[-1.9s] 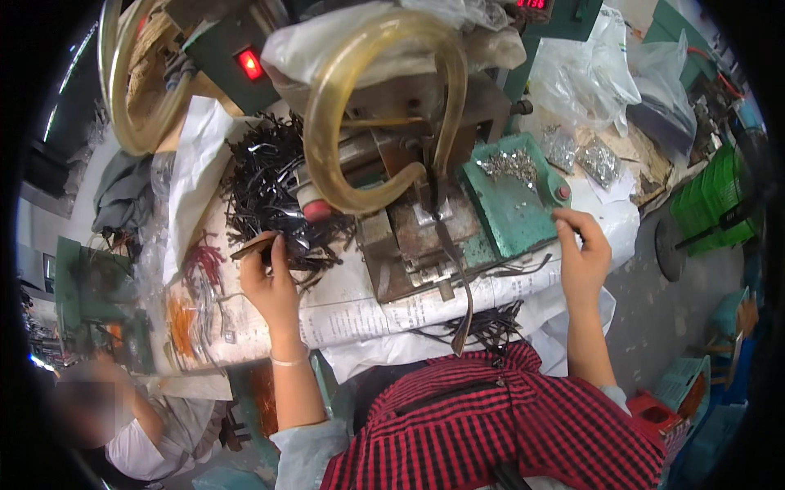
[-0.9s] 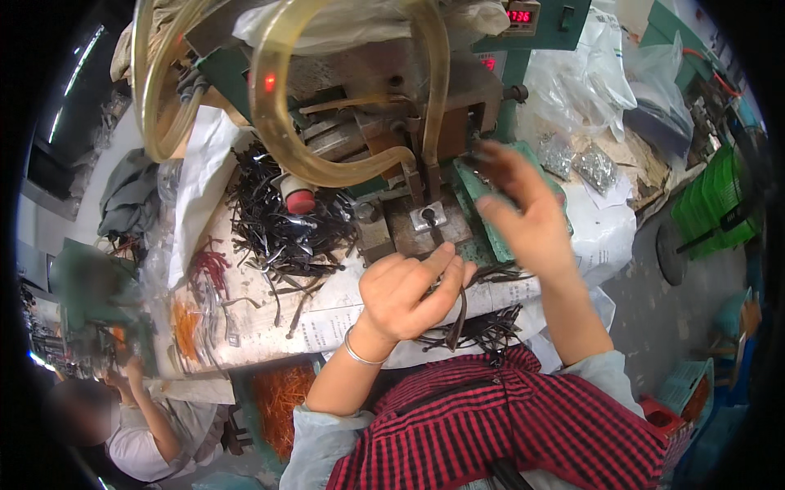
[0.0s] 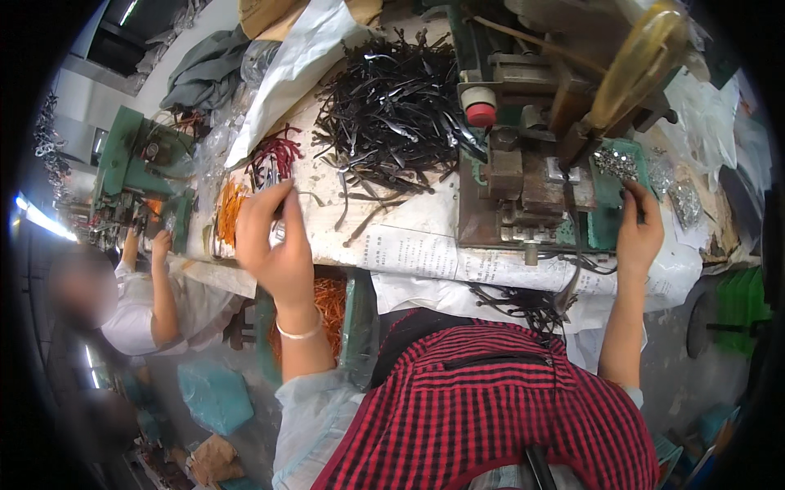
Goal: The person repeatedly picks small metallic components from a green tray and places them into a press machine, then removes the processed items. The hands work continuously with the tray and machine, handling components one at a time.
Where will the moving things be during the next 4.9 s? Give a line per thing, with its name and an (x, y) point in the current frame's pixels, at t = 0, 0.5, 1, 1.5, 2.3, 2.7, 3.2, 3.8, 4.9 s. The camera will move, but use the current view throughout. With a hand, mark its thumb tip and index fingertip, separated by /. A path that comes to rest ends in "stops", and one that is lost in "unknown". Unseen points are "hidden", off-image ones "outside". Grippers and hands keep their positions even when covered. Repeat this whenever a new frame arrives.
dark eyeglass temple arm: hidden (348, 195) (394, 162) (565, 272) (574, 246) (574, 246) (574, 246) hidden hidden
dark eyeglass temple arm: hidden hidden hidden hidden hidden hidden (357, 173) hidden (571, 240)
left hand: (293, 197)/(291, 189) (354, 198)/(351, 192) (418, 167)/(416, 166) (558, 245)/(569, 239) (456, 288)/(475, 272) (348, 203)/(353, 191) (367, 176)/(362, 174) (494, 205)/(491, 198) (383, 232)/(388, 221)
right hand: (629, 196)/(628, 184) (642, 234)/(644, 225) (567, 168)/(588, 148) (578, 190)/(602, 126) (623, 213)/(628, 213) (624, 190)/(626, 181) (611, 187)/(610, 169) (569, 184)/(591, 136) (621, 208)/(626, 204)

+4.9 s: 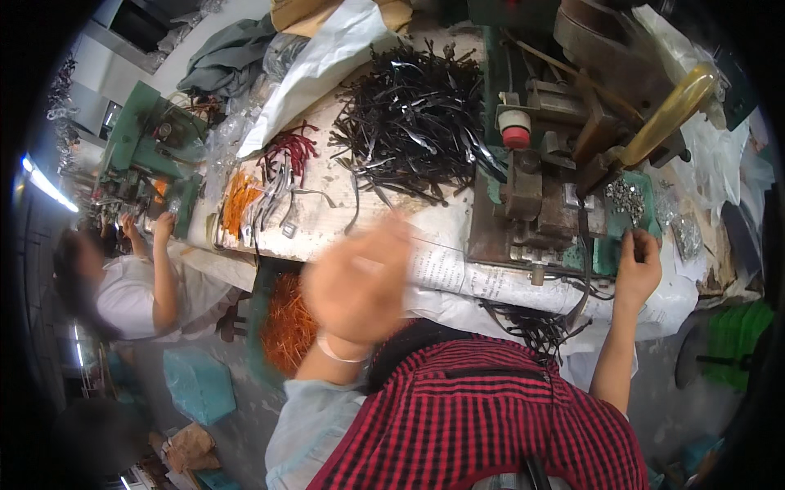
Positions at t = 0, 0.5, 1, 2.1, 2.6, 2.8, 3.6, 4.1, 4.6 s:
dark eyeglass temple arm: hidden hidden (398, 163) (586, 282) (587, 267) (587, 267) (587, 267) hidden hidden
dark eyeglass temple arm: hidden hidden hidden hidden hidden hidden (384, 138) (395, 173) (526, 276)
left hand: (402, 239)/(410, 228) (345, 197)/(335, 195) (404, 158)/(405, 162) (571, 248)/(584, 250) (406, 231)/(416, 222) (378, 216)/(386, 211) (419, 136)/(418, 134) (519, 155)/(520, 147) (572, 250)/(581, 251)
right hand: (627, 237)/(631, 234) (644, 245)/(648, 237) (588, 187)/(593, 173) (645, 234)/(651, 226) (642, 234)/(645, 228) (628, 213)/(632, 195) (592, 187)/(597, 180) (579, 213)/(608, 165) (653, 221)/(660, 204)

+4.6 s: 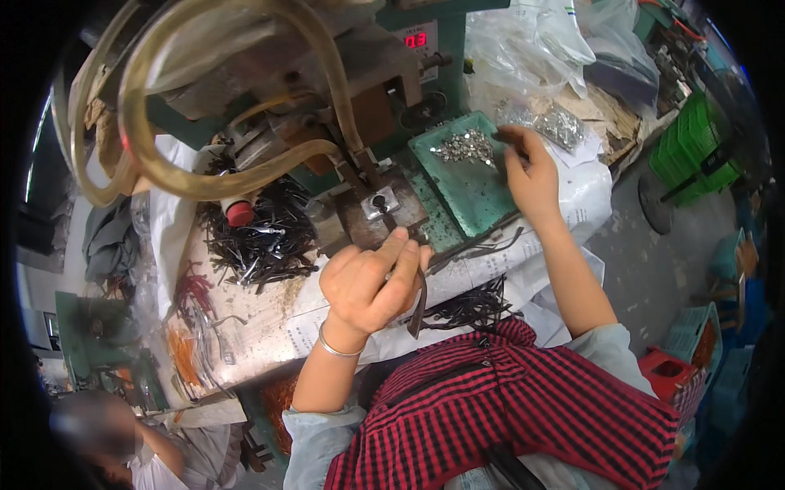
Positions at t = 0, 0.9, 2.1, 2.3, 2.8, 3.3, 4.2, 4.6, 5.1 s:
dark eyeglass temple arm: (421, 279) (450, 241) hidden hidden hidden hidden hidden hidden hidden
dark eyeglass temple arm: hidden hidden (356, 301) (427, 277) (424, 263) (424, 263) (424, 263) hidden hidden
dark eyeglass temple arm: hidden hidden hidden hidden hidden hidden (249, 283) (429, 307) (424, 275)
left hand: (418, 245)/(416, 245) (259, 275)/(255, 269) (381, 265)/(377, 264) (423, 248)/(419, 250) (423, 273)/(418, 261) (278, 286)/(274, 271) (278, 261)/(279, 264) (424, 261)/(417, 259) (421, 243)/(418, 240)
right hand: (507, 152)/(504, 132) (468, 165)/(465, 156) (396, 226)/(397, 155) (470, 149)/(474, 105) (493, 190)/(498, 185) (489, 173)/(487, 164) (396, 188)/(405, 146) (416, 203)/(405, 143) (489, 173)/(489, 157)

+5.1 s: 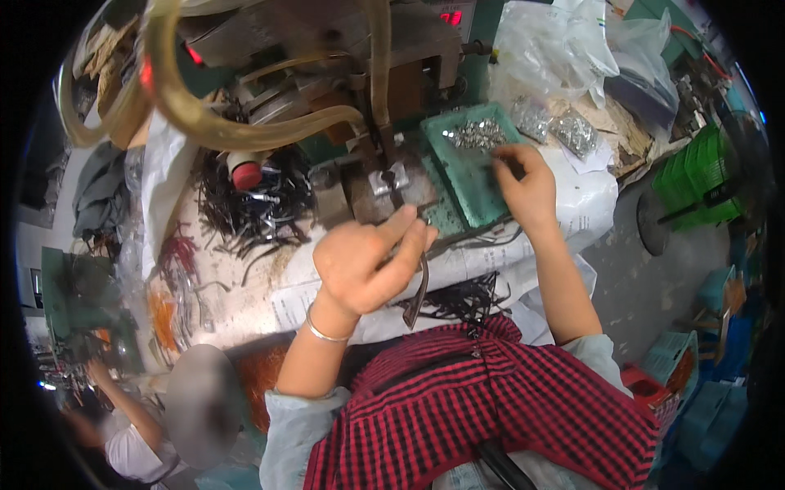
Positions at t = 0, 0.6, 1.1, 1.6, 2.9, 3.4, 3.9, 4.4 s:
dark eyeglass temple arm: hidden hidden (233, 276) (254, 240) (421, 252) (421, 252) (421, 252) hidden
dark eyeglass temple arm: hidden hidden hidden hidden hidden hidden (260, 209) (180, 211)
left hand: (422, 228)/(420, 225) (219, 278)/(213, 274) (253, 264)/(249, 249) (264, 226)/(266, 230) (409, 277)/(413, 264) (249, 229)/(255, 215) (266, 205)/(261, 197) (232, 198)/(239, 181)
right hand: (496, 164)/(497, 147) (492, 156)/(491, 149) (524, 189)/(524, 178) (404, 165)/(415, 127) (486, 180)/(490, 174) (502, 174)/(501, 164) (433, 166)/(428, 155) (390, 181)/(407, 119)

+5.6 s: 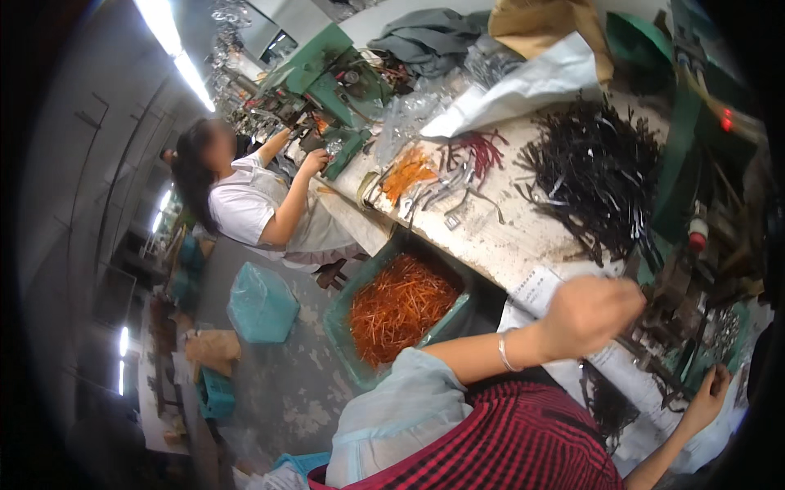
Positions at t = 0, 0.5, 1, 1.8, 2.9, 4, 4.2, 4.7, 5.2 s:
dark eyeglass temple arm: hidden hidden hidden (544, 201) (678, 382) (691, 367) (691, 367) (691, 367) hidden
dark eyeglass temple arm: hidden hidden hidden hidden hidden hidden hidden (595, 227) (659, 377)
left hand: (628, 313)/(637, 302) (599, 248)/(597, 247) (606, 201)/(601, 191) (559, 205)/(566, 217) (689, 357)/(696, 354) (579, 240)/(586, 234) (584, 226)/(591, 216) (601, 220)/(601, 219) (675, 356)/(687, 358)
right hand: (713, 374)/(717, 369) (721, 362)/(729, 354) (734, 314)/(740, 300) (715, 335)/(721, 327) (727, 364)/(735, 351) (714, 377)/(720, 369) (711, 393)/(715, 386) (714, 305)/(737, 292) (721, 341)/(738, 317)

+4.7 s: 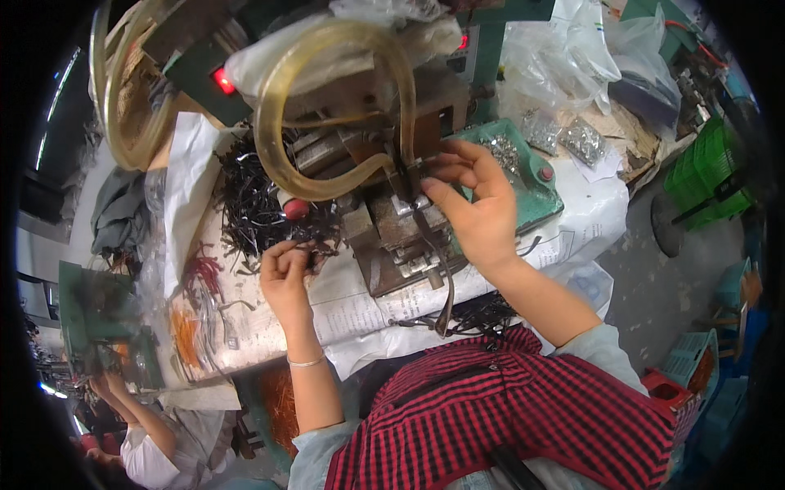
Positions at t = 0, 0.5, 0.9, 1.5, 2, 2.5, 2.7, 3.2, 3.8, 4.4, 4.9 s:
dark eyeglass temple arm: (294, 250) (440, 291) (450, 281) hidden hidden (448, 264) (438, 262) hidden hidden hidden hidden
dark eyeglass temple arm: hidden hidden hidden hidden hidden (273, 254) (250, 252) (440, 284) (442, 278) (451, 262) (451, 262)
left hand: (289, 243)/(291, 240) (429, 265)/(434, 259) (443, 256)/(450, 251) (306, 261)/(304, 258) (296, 259)/(293, 249) (265, 252)/(272, 238) (228, 255)/(235, 233) (428, 240)/(451, 262) (420, 222)/(447, 240) (260, 283)/(260, 272) (238, 240)/(231, 231)
right hand: (424, 185)/(440, 145) (479, 186)/(475, 151) (507, 210)/(514, 203) (521, 172)/(519, 158) (542, 192)/(540, 180) (428, 185)/(439, 147) (414, 195)/(427, 147) (497, 199)/(490, 177) (507, 202)/(512, 195) (505, 190)/(507, 186) (497, 192)/(502, 184)

